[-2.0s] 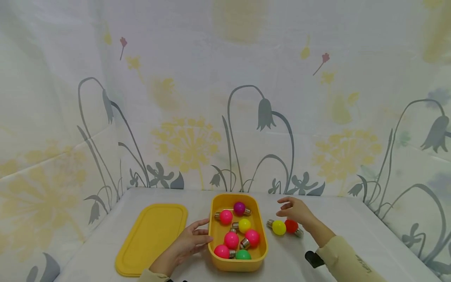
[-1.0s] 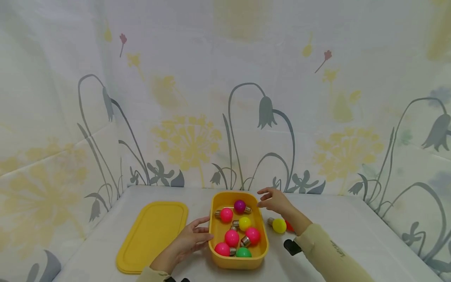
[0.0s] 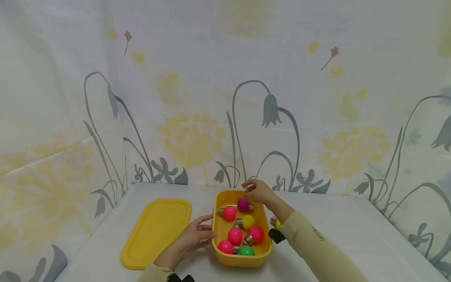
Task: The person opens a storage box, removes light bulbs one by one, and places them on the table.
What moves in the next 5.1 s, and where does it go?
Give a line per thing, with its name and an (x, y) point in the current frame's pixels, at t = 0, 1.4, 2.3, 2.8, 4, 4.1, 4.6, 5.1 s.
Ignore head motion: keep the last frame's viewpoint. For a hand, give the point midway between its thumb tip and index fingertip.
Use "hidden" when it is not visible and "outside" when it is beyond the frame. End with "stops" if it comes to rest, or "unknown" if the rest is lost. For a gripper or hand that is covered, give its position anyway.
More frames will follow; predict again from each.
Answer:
pink light bulb: (229, 212) (227, 212) (226, 213) (225, 208) (235, 201) (238, 200) (248, 203) (260, 205)
right hand: (244, 192) (231, 209) (230, 211) (229, 207) (240, 200) (242, 200) (252, 202) (263, 205)

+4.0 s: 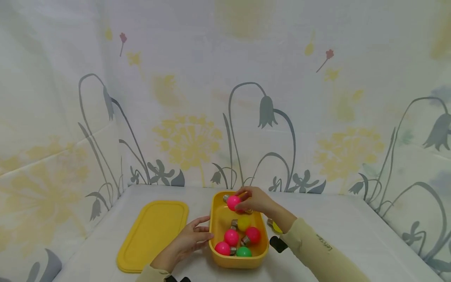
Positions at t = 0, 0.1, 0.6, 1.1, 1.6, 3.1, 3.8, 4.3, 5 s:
pink light bulb: (233, 202) (235, 201) (245, 204) (257, 206) (267, 208) (293, 220) (309, 221) (311, 227) (309, 232)
right hand: (237, 201) (239, 201) (249, 203) (260, 206) (271, 208) (297, 218) (313, 220) (315, 226) (315, 228)

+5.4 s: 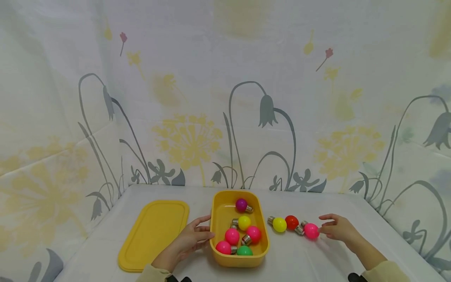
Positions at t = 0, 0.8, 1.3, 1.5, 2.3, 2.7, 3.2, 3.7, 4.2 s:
right hand: (319, 222) (311, 218) (301, 215) (297, 213) (283, 207) (277, 204) (264, 199) (257, 192) (246, 189)

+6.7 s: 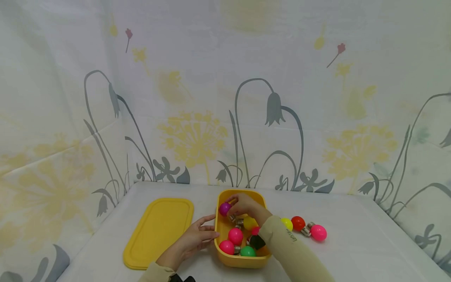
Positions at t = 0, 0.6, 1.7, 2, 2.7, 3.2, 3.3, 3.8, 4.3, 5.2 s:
purple light bulb: (226, 210) (231, 207) (254, 210) (263, 212) (277, 220) (280, 228) (280, 229) (280, 233) stops
right hand: (228, 209) (232, 205) (255, 208) (265, 212) (279, 219) (281, 227) (281, 227) (282, 231) (283, 229) (274, 214)

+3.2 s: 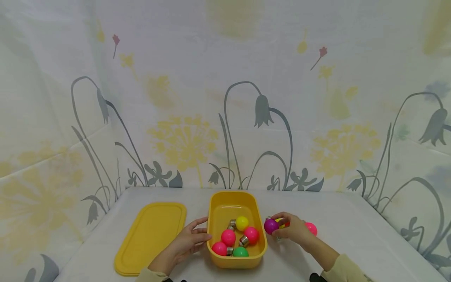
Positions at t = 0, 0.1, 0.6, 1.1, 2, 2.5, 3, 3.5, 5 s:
yellow light bulb: (240, 223) (240, 223) (240, 223) (240, 223) (240, 223) (240, 223) (240, 223) (240, 223) (222, 222)
right hand: (273, 226) (273, 227) (274, 230) (275, 228) (265, 213) (254, 209) (240, 204) (233, 203) (224, 222)

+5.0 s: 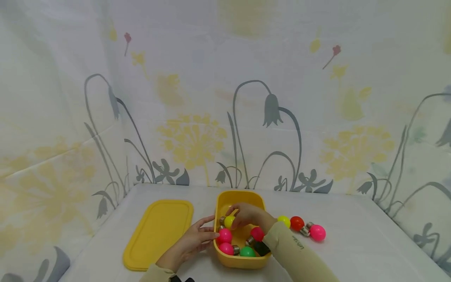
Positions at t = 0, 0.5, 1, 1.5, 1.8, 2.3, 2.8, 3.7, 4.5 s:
yellow light bulb: (229, 222) (228, 220) (229, 214) (233, 212) (243, 211) (260, 212) (275, 214) (295, 228) (294, 239)
right hand: (231, 221) (230, 220) (230, 214) (234, 213) (243, 211) (260, 212) (275, 213) (296, 227) (296, 237)

